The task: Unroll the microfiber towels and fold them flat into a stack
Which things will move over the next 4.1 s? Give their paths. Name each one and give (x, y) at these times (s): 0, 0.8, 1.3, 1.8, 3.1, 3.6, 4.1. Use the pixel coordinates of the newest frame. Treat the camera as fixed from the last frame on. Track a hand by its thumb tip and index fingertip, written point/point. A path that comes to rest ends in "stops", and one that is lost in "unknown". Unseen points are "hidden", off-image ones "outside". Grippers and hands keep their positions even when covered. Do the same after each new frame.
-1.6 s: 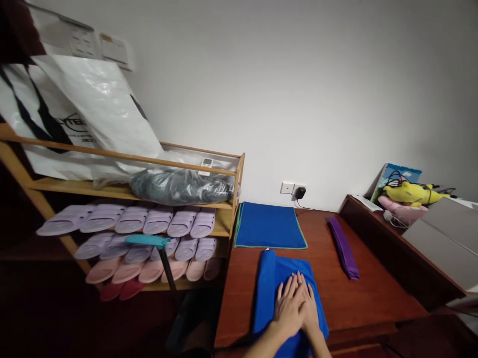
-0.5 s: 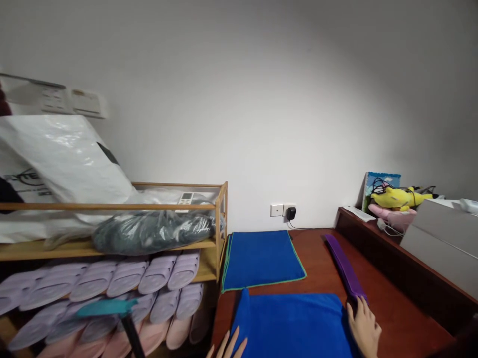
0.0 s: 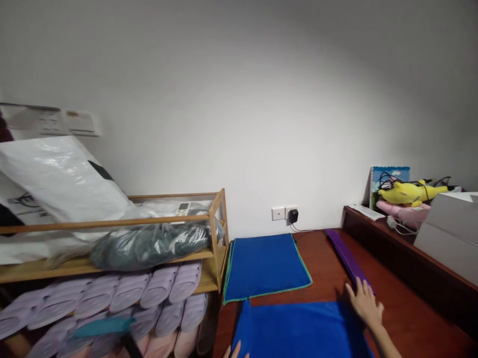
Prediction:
plain blue microfiber towel: (299, 333) outside outside outside outside outside outside
right hand: (343, 292)/(350, 283) (311, 349)/(315, 321) (316, 351)/(319, 321) outside/(332, 328) (363, 323)/(362, 319) (361, 316)/(362, 307) (382, 286)/(383, 287)

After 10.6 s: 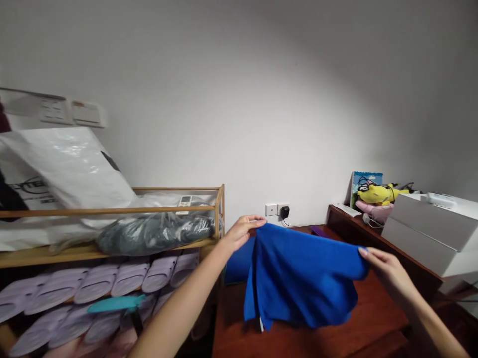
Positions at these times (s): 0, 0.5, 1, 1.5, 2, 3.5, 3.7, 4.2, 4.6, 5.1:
plain blue microfiber towel: (302, 275) (281, 267) (277, 267) (279, 269) (279, 271) (271, 314) (267, 309) (267, 308) (270, 303) (268, 292)
left hand: (267, 223)/(267, 222) (240, 218)/(238, 214) (244, 215)/(239, 221) (240, 232)/(241, 225) (240, 228)/(236, 228) (233, 273)/(231, 278) (233, 272)/(230, 280) (234, 286)/(234, 286) (240, 276)/(238, 274) (243, 264)/(243, 263)
right hand: (360, 254)/(361, 262) (326, 222)/(325, 215) (320, 227)/(317, 224) (323, 229)/(321, 222) (330, 230)/(327, 225) (310, 271)/(308, 272) (300, 272)/(300, 273) (302, 283)/(301, 279) (296, 275)/(298, 267) (286, 267)/(291, 257)

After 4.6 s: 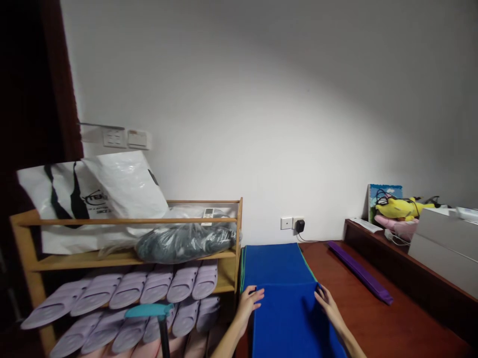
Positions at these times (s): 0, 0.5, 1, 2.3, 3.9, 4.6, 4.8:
plain blue microfiber towel: (293, 321) (289, 310) (291, 312) (292, 318) (297, 343) outside (309, 353)
green-edged blue towels: (276, 265) (276, 265) (276, 265) (276, 265) (285, 289) (288, 293) (288, 293)
left hand: (262, 290)/(258, 288) (263, 277)/(262, 277) (281, 307)/(279, 289) (284, 316)/(280, 293) outside/(277, 338) (257, 351)/(254, 347) (256, 322)/(250, 324)
right hand: (318, 292)/(318, 284) (306, 283)/(311, 273) (297, 307)/(297, 292) (300, 307)/(301, 292) outside/(337, 344) (370, 346)/(373, 357) (375, 328)/(370, 328)

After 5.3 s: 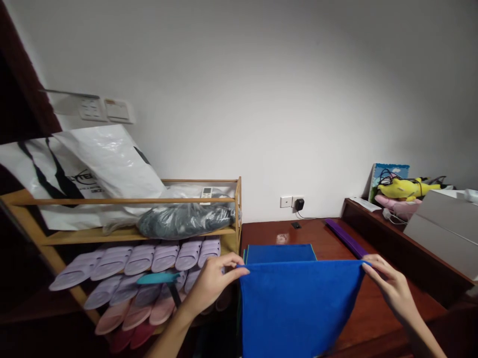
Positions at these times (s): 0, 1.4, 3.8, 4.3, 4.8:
plain blue microfiber towel: (299, 306) (284, 283) hidden (275, 244) (275, 242)
green-edged blue towels: (280, 255) (280, 255) hidden (277, 241) (277, 241)
purple microfiber towel: (347, 240) (347, 240) (347, 240) (347, 240) (346, 255)
right hand: (364, 269)/(363, 270) (298, 243)/(300, 238) unknown

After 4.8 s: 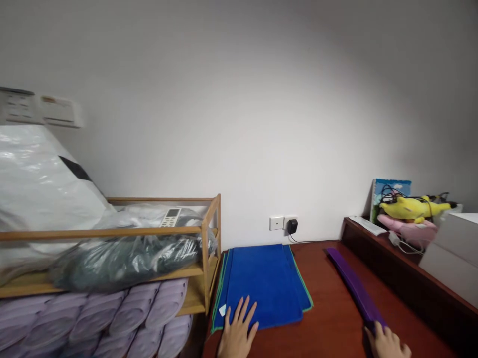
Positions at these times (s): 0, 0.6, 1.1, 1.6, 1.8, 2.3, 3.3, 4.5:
purple microfiber towel: (360, 314) outside outside outside outside outside outside outside
left hand: (256, 322)/(257, 302) outside outside outside outside outside outside outside

